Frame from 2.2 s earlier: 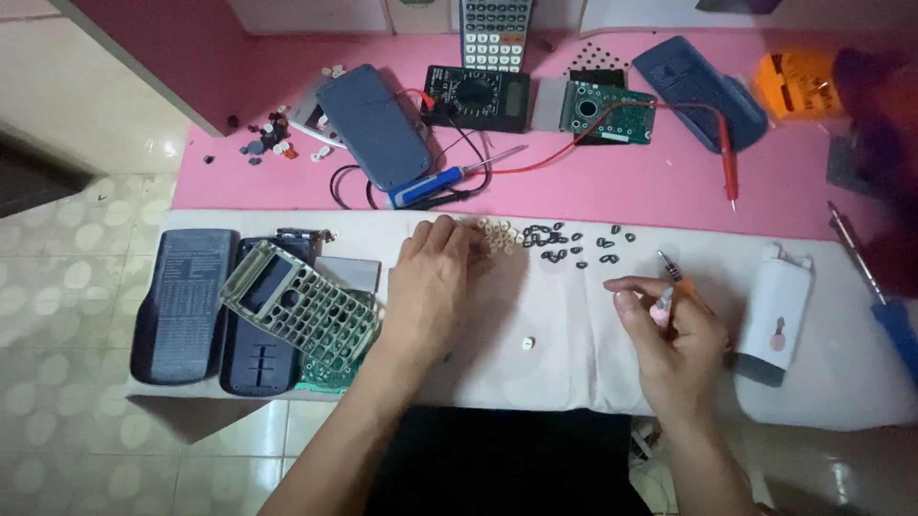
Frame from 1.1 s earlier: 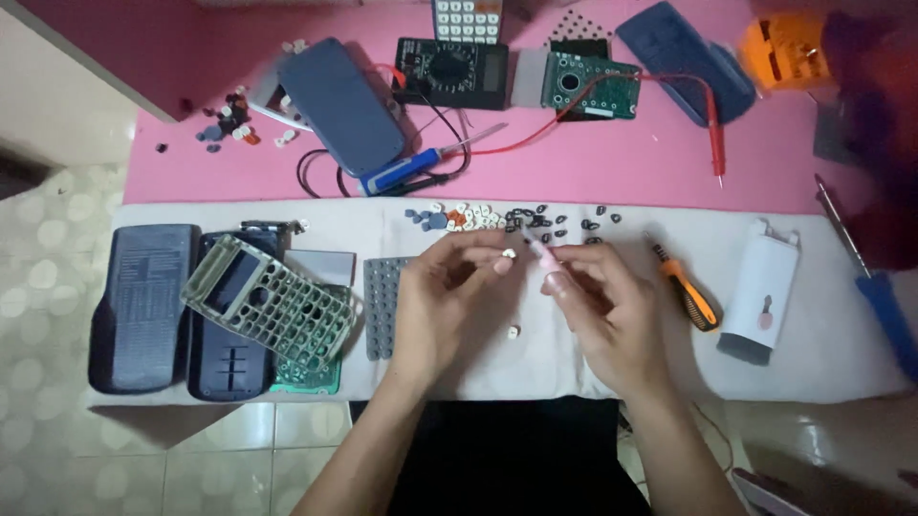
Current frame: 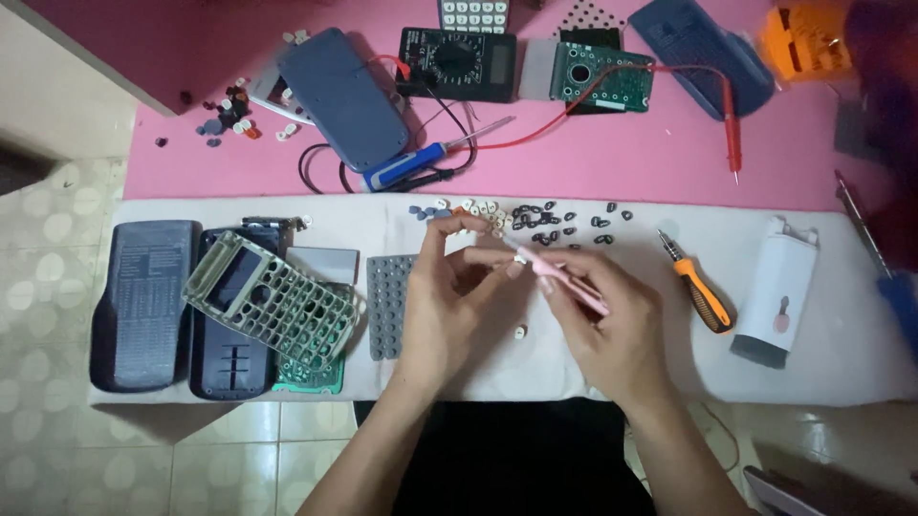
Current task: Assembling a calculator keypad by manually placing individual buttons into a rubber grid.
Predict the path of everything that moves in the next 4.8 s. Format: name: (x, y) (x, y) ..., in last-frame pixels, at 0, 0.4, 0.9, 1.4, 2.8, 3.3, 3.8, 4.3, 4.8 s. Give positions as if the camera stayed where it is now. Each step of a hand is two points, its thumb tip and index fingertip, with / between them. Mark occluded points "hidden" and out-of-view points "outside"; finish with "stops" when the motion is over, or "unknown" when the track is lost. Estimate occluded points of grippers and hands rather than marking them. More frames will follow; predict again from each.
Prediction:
left hand: (524, 272)/(489, 229) (524, 269)/(486, 228) (519, 262)/(498, 236) (521, 260)/(519, 251) (523, 263)/(517, 249) (531, 268)/(519, 237) (520, 275)/(512, 250) (524, 266)/(490, 253) (521, 266)/(480, 252)

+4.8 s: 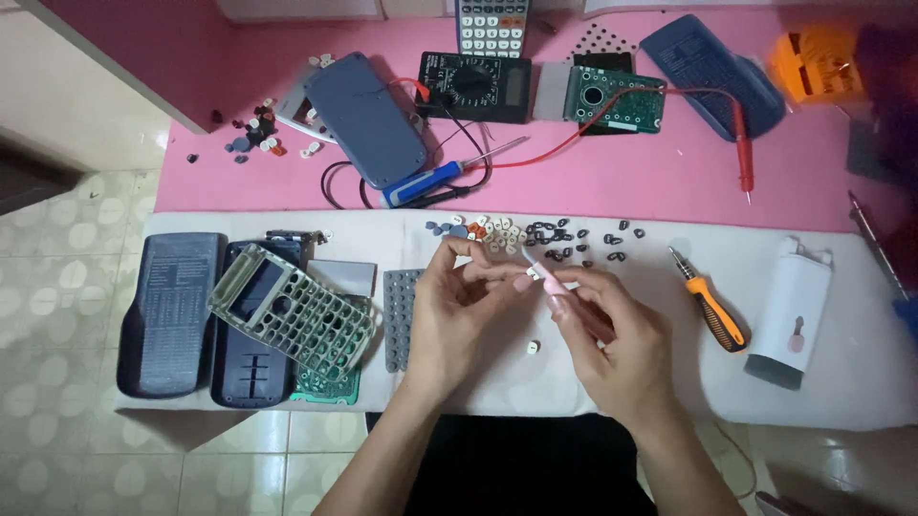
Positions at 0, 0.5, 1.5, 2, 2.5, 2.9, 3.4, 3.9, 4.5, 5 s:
left hand: (534, 282)/(495, 266) (533, 283)/(493, 268) (536, 284)/(496, 270) (525, 279)/(488, 278) (537, 286)/(497, 270) (531, 285)/(489, 274) (514, 271)/(525, 253) (535, 287)/(525, 266) (532, 287)/(507, 247) (521, 279)/(511, 245)

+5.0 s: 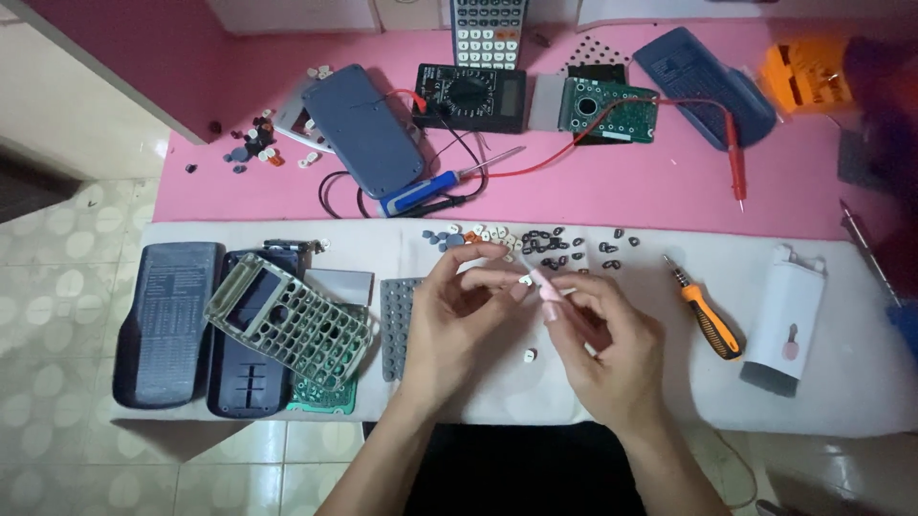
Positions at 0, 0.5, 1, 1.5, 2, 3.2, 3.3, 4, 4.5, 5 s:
left hand: (515, 288)/(506, 255) (526, 289)/(524, 260) (524, 284)/(522, 264) (523, 289)/(497, 250) (525, 290)/(496, 254) (524, 289)/(490, 251) (525, 289)/(491, 249) (519, 286)/(498, 252) (519, 284)/(523, 260) (519, 286)/(524, 272)

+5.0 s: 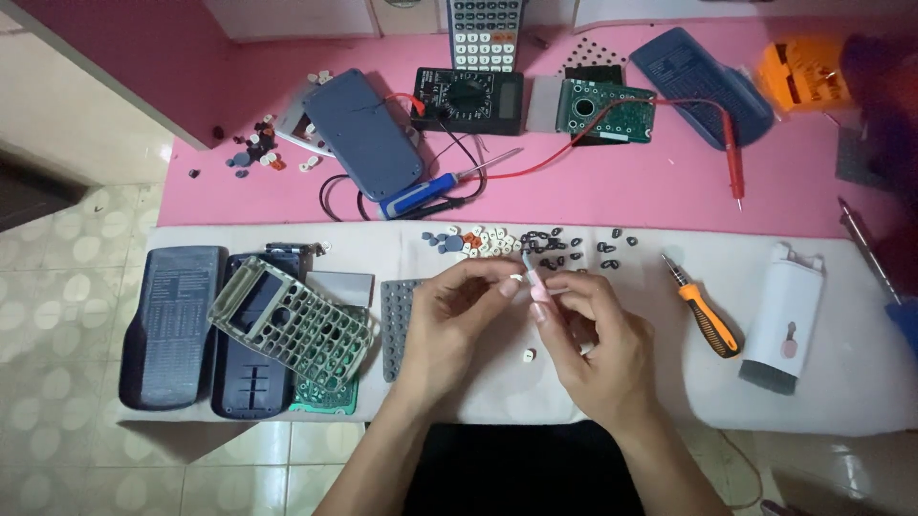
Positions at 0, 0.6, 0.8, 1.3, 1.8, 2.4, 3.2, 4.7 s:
pink pen-shaped cleaning tool: (541, 292) (540, 290) (542, 291) (543, 289) (547, 287) (537, 294) (597, 275) (631, 265)
small white calculator button: (516, 278) (518, 280) (519, 283) (519, 276) (512, 274) (516, 279) (527, 304) (510, 352)
left hand: (517, 285)/(521, 272) (516, 290)/(489, 265) (515, 290)/(488, 268) (524, 289)/(502, 262) (514, 280)/(516, 263) (517, 290)/(513, 266) (513, 319)/(530, 305) (497, 267)/(499, 257)
right hand: (538, 308)/(549, 292) (538, 302)/(546, 283) (541, 304)/(549, 285) (543, 299)/(545, 281) (548, 297)/(551, 283) (536, 308)/(542, 285) (598, 282)/(602, 265) (634, 280)/(632, 261)

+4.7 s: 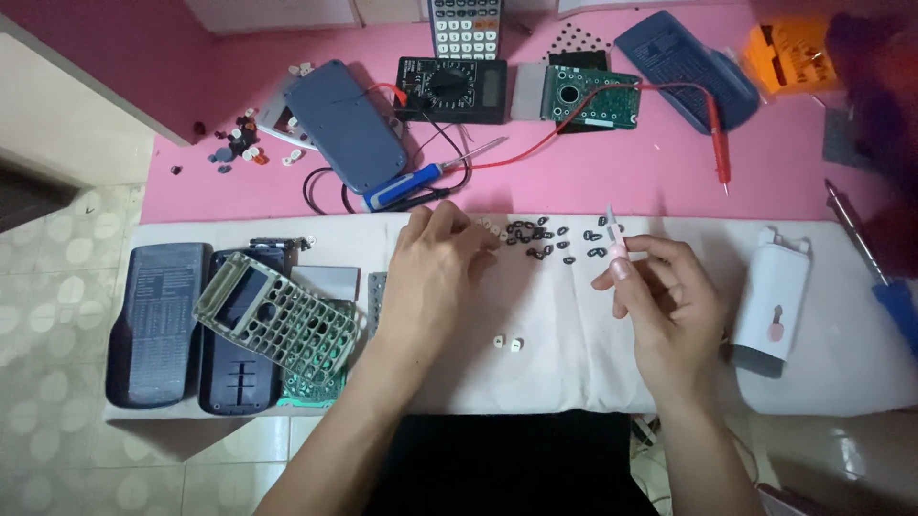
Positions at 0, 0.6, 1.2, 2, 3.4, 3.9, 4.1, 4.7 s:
pink pen-shaped cleaning tool: (618, 251) (618, 250) (545, 274) (546, 288) (546, 285) stops
left hand: (485, 257)/(487, 247) (514, 293)/(513, 283) (510, 280)/(500, 261) (511, 278)/(475, 265) (506, 280)/(465, 244) stops
right hand: (622, 266)/(619, 247) (619, 265)/(621, 247) (548, 282)/(547, 261) (533, 286)/(532, 266) (530, 288)/(527, 267) (531, 288)/(531, 268) (531, 288)/(533, 266) (537, 284)/(536, 260)

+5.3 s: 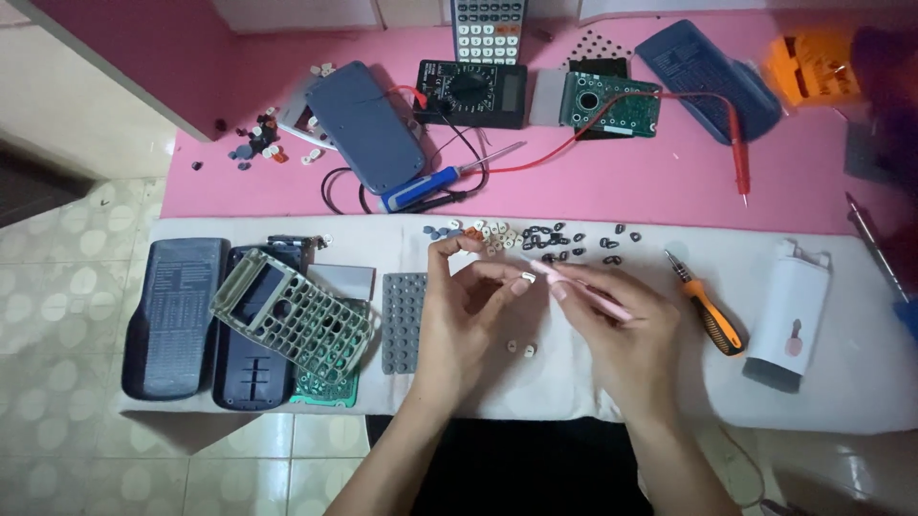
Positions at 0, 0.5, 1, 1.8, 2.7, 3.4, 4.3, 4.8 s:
pink pen-shaped cleaning tool: (577, 288) (571, 274) (545, 280) (549, 282) (559, 286) (555, 282) (563, 278) (543, 281)
small white calculator button: (528, 277) (508, 261) (519, 271) (519, 270) (521, 272) (519, 271) (515, 266) (510, 265)
left hand: (525, 283)/(481, 249) (508, 268)/(515, 249) (525, 278)/(524, 263) (519, 278)/(482, 243) (527, 280)/(481, 240) (525, 281)/(482, 239) (522, 277)/(494, 234) (522, 272)/(517, 256)
right hand: (550, 286)/(554, 264) (576, 277)/(565, 261) (545, 294)/(545, 265) (555, 292)/(548, 268) (561, 290)/(556, 270) (551, 285)/(545, 262) (560, 282)/(555, 261) (544, 293)/(546, 271)

